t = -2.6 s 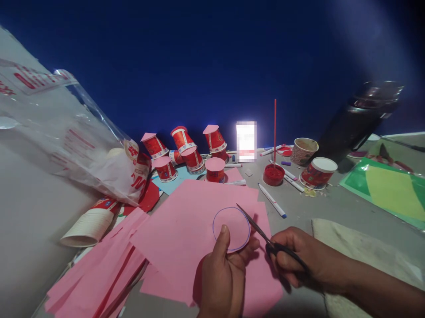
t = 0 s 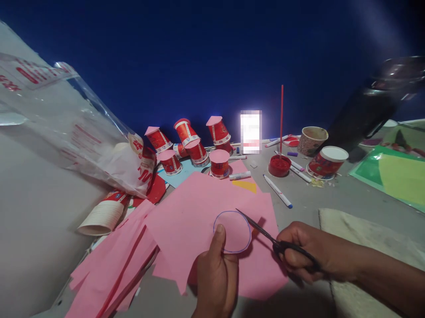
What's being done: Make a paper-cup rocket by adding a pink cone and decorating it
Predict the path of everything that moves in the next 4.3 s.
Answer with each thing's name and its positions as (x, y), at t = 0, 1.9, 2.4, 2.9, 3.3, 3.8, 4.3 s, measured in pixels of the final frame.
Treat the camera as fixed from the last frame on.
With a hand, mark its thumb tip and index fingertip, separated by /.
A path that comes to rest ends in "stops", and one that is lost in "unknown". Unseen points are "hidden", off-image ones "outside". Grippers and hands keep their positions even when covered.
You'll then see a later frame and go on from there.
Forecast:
black scissors: (274, 242) (280, 245) (280, 245) (281, 252) (279, 257) (280, 258) (284, 266)
large pink paper sheet: (196, 221) (209, 213) (210, 212) (209, 217) (208, 221) (209, 220) (213, 221)
pink paper circle with blue outline: (232, 232) (237, 241) (237, 242) (236, 252) (236, 260) (236, 261) (237, 273)
right hand: (277, 263)/(300, 272) (289, 271)/(307, 275) (287, 271)/(306, 275) (291, 283)/(310, 281) (290, 285)/(309, 283) (296, 285)/(310, 280) (298, 301)/(309, 290)

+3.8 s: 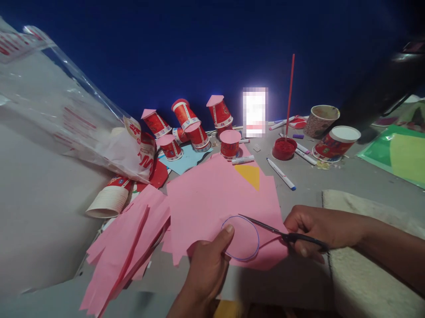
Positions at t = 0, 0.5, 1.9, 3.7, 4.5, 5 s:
black scissors: (282, 235) (285, 243) (354, 246) (284, 230) stops
large pink paper sheet: (212, 202) (216, 203) (280, 184) hidden (243, 183) (243, 183)
pink paper circle with blue outline: (240, 238) (240, 248) (274, 241) hidden (248, 236) (248, 238)
left hand: (240, 226)/(240, 231) (235, 233)/(241, 241) (267, 230)/(244, 236) unknown
right hand: (298, 259)/(310, 253) (298, 272)/(308, 262) outside/(358, 267) (308, 255)/(306, 255) (300, 261)/(307, 252) (295, 261)/(306, 255)

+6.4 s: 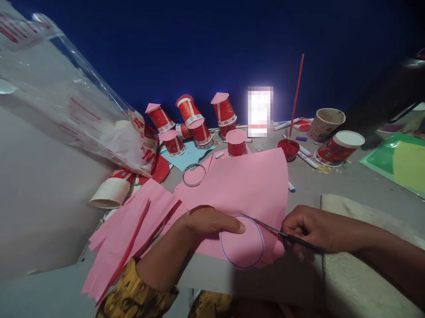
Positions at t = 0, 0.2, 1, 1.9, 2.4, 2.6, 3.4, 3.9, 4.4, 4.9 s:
black scissors: (281, 233) (281, 232) (269, 212) (348, 233) (330, 228) (340, 236) (290, 199) (276, 200) stops
large pink paper sheet: (242, 190) (243, 190) (255, 177) (321, 180) (292, 180) (306, 191) (282, 165) (275, 167) (276, 166) (276, 164)
pink paper circle with blue outline: (242, 242) (242, 241) (236, 198) (255, 190) (253, 172) (261, 186) (248, 181) (238, 181) (241, 184) (241, 183)
left hand: (249, 233)/(245, 236) (250, 234)/(246, 236) (233, 181)/(230, 194) (264, 154)/(239, 180) (263, 151)/(238, 167) (275, 166)/(243, 177) (259, 164)/(236, 177) (238, 171)/(227, 176) (251, 173)/(244, 181) (251, 173)/(243, 182)
right hand: (290, 256)/(304, 257) (291, 257)/(303, 257) (269, 239)/(278, 236) unknown

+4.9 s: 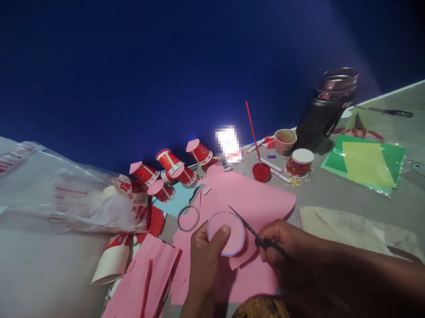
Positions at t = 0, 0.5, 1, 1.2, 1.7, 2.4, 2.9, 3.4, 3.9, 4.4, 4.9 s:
black scissors: (260, 238) (260, 239) (259, 242) (260, 243) (261, 243) (262, 244) (262, 246) (262, 246) (266, 247) stops
large pink paper sheet: (250, 206) (250, 207) (252, 212) (252, 211) (252, 212) (252, 214) (251, 215) (251, 216) (252, 219) stops
pink paper circle with blue outline: (226, 234) (225, 235) (224, 235) (224, 236) (223, 235) (221, 234) (222, 234) (223, 235) (223, 238) (225, 240) (223, 243)
left hand: (230, 225)/(229, 228) (230, 225)/(230, 228) (224, 218)/(225, 233) (225, 217)/(225, 231) (222, 216)/(222, 232) (222, 216)/(224, 228) (224, 217)/(220, 232) (225, 217)/(219, 230) (226, 218)/(218, 235) (229, 220)/(220, 236) (229, 222)/(220, 239)
right hand: (267, 266)/(271, 268) (265, 265)/(270, 267) (263, 268)/(273, 267) (266, 269)/(273, 270) (269, 270)/(278, 271) (271, 271)/(282, 266) (271, 270)/(280, 264) (269, 269)/(280, 263) (277, 276)/(287, 281) (278, 274)/(288, 273) (277, 273)/(287, 270)

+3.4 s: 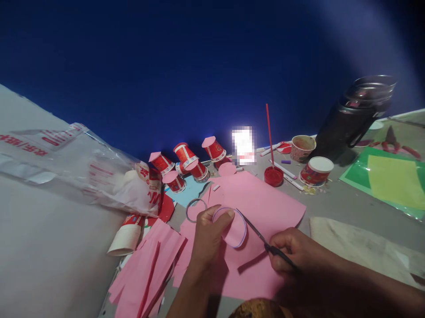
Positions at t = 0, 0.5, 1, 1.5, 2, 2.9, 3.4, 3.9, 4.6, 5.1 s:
black scissors: (268, 246) (272, 247) (274, 249) (275, 248) (275, 248) (273, 248) (275, 250) (279, 252) (277, 255) (275, 253)
large pink paper sheet: (260, 214) (261, 217) (262, 218) (261, 219) (261, 220) (263, 220) (269, 218) (274, 210) (291, 209) (298, 207)
pink paper circle with blue outline: (230, 227) (231, 230) (232, 233) (231, 235) (231, 237) (234, 241) (236, 248) (237, 248) (237, 254) (232, 248)
left hand: (234, 211)/(227, 223) (236, 212)/(225, 227) (238, 214)/(228, 229) (238, 215)/(228, 231) (238, 219)/(228, 232) (239, 226)/(225, 237) (242, 234)/(230, 243) (241, 239)/(229, 245) (242, 247)/(228, 248) (235, 235)/(230, 245)
right hand: (273, 269)/(285, 266) (281, 277)/(291, 283) (282, 275)/(292, 276) (281, 274)/(291, 273) (283, 274)/(293, 275) (283, 278)/(291, 275) (281, 279)/(293, 274) (284, 282)/(296, 277) (281, 284)/(296, 283) (281, 282)/(295, 279)

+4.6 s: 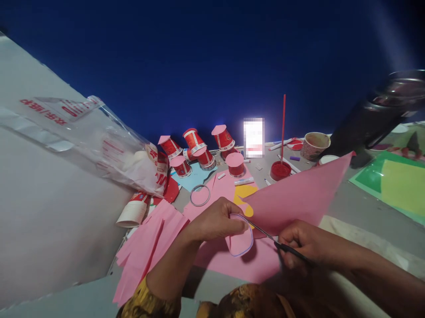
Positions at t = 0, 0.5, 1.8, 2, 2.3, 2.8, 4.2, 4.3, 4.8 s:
black scissors: (276, 242) (274, 240) (276, 245) (276, 246) (276, 248) (276, 251) (284, 202) (279, 213) (273, 227)
large pink paper sheet: (296, 201) (303, 200) (305, 203) (304, 204) (296, 204) (268, 208) (267, 218) stops
pink paper circle with blue outline: (239, 235) (234, 229) (235, 234) (236, 237) (234, 239) (232, 243) (223, 243) (217, 246) (207, 229)
left hand: (244, 229)/(231, 229) (239, 218)/(232, 227) (240, 216)/(237, 227) (242, 221)/(236, 232) (241, 223)/(237, 232) (242, 228)/(232, 237) (223, 228)/(223, 233) (220, 229)/(219, 237) (211, 220)/(213, 216)
right hand: (277, 267)/(291, 268) (278, 265)/(291, 265) (280, 270)/(288, 272) (281, 272)/(288, 272) (280, 275)/(289, 274) (274, 270)/(288, 277) (275, 215)/(286, 222) (271, 226)/(284, 231) (269, 244)/(284, 246)

